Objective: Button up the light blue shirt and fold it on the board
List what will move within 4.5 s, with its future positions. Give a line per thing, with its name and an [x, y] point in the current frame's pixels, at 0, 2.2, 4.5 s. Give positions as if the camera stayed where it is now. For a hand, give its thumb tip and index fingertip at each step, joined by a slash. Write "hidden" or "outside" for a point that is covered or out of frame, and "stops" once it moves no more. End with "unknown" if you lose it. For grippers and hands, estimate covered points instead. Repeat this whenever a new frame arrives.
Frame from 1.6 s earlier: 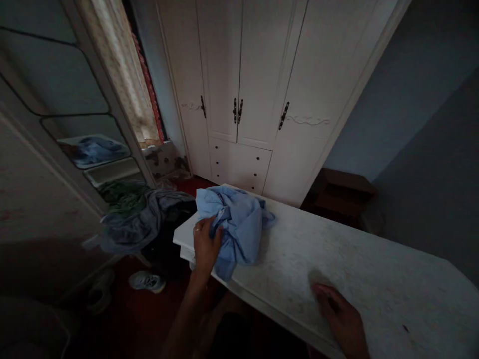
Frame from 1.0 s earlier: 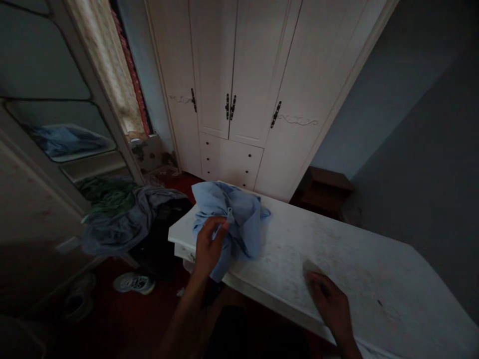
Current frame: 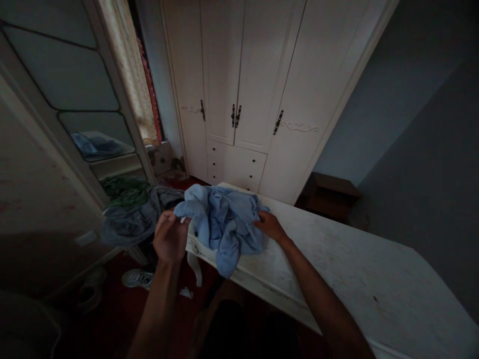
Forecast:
light blue shirt: [226, 221] [303, 249] [291, 230]
left hand: [172, 216]/[174, 219] [239, 222]/[229, 219] [196, 188]/[194, 187]
right hand: [254, 222]/[254, 218] [341, 315]/[328, 273] [453, 273]/[458, 277]

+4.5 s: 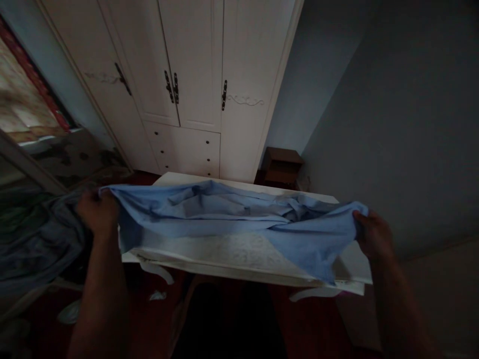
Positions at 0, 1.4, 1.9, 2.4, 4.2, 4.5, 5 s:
light blue shirt: [236, 212] [246, 232] [247, 212] [244, 211] [240, 226] [238, 228] [237, 235]
left hand: [112, 190]/[112, 189] [187, 205]/[184, 189] [173, 140]/[153, 136] [198, 185]/[192, 175] [170, 284]/[152, 262] [199, 265]/[185, 242] [196, 248]/[191, 247]
right hand: [349, 213]/[352, 214] [316, 212]/[321, 196] [385, 174]/[377, 173] [337, 209]/[334, 206] [301, 301]/[295, 286] [298, 279]/[293, 264] [242, 330]/[231, 296]

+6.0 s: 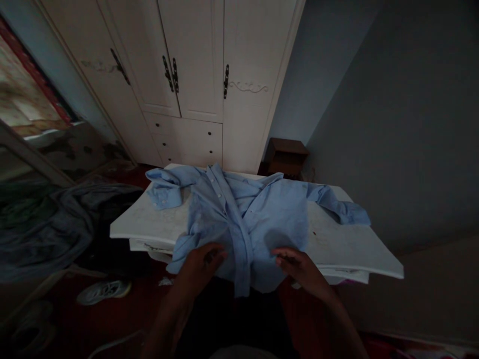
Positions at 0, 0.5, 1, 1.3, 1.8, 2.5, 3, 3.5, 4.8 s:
light blue shirt: [243, 219] [244, 226] [236, 233] [236, 228] [235, 225] [243, 223] [241, 211] [240, 220] [238, 218]
left hand: [226, 252]/[226, 251] [186, 258]/[179, 252] [169, 300]/[173, 299] [178, 292]/[172, 283] [170, 287]/[166, 277] [220, 166]/[216, 163] [225, 162]/[225, 162] [228, 167]/[219, 158] [228, 210]/[221, 201]
right hand: [276, 258]/[270, 254] [224, 205]/[226, 188] [226, 197]/[227, 195] [222, 187]/[222, 190] [236, 224]/[237, 225] [280, 171]/[281, 173] [287, 161]/[287, 161] [272, 174]/[274, 174] [255, 212]/[252, 207]

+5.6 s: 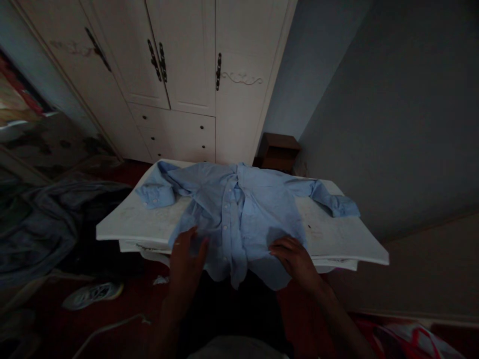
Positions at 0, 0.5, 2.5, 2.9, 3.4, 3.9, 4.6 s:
left hand: [206, 240]/[198, 229] [197, 258]/[182, 254] [179, 273]/[168, 270] [213, 253]/[202, 255] [210, 265]/[207, 267] [237, 255]/[242, 246] [208, 205]/[207, 198]
right hand: [272, 253]/[267, 254] [305, 261]/[306, 257] [299, 286]/[301, 296] [281, 237]/[276, 235] [279, 235]/[276, 233] [277, 235]/[274, 234] [269, 223]/[265, 220]

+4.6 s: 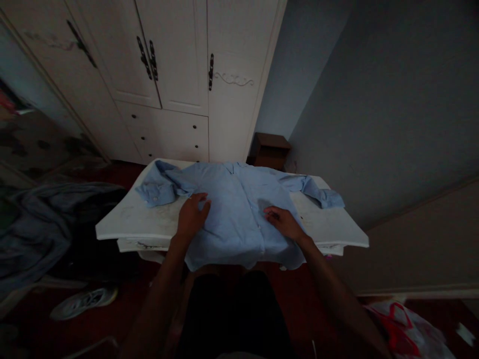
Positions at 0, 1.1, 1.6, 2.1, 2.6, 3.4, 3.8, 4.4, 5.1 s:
left hand: [209, 201]/[207, 195] [219, 175]/[216, 168] [224, 181]/[219, 175] [253, 241]/[239, 241] [222, 230]/[215, 235] [228, 256]/[224, 250] [232, 248]/[229, 249] [231, 253]/[219, 248] [232, 258]/[229, 262]
right hand: [266, 216]/[262, 213] [257, 170]/[257, 171] [251, 198]/[249, 190] [256, 242]/[248, 232] [264, 249]/[258, 242] [249, 259]/[245, 252] [245, 253]/[244, 250] [242, 256]/[247, 261] [239, 256]/[243, 253]

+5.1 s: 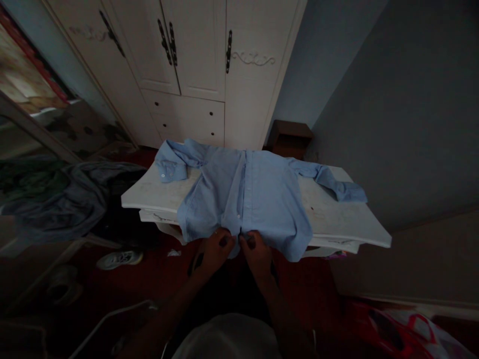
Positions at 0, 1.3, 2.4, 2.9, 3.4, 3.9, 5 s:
left hand: [234, 237]/[231, 241] [240, 239]/[234, 235] [246, 242]/[243, 239] [246, 243]/[246, 238] [250, 245]/[253, 240] [247, 244]/[252, 243] [252, 244]/[255, 243]
right hand: [241, 237]/[246, 235] [256, 245]/[257, 259] [248, 249]/[252, 243] [256, 246]/[251, 240] [260, 245]/[256, 240] [259, 245]/[257, 239] [258, 243]/[258, 236]

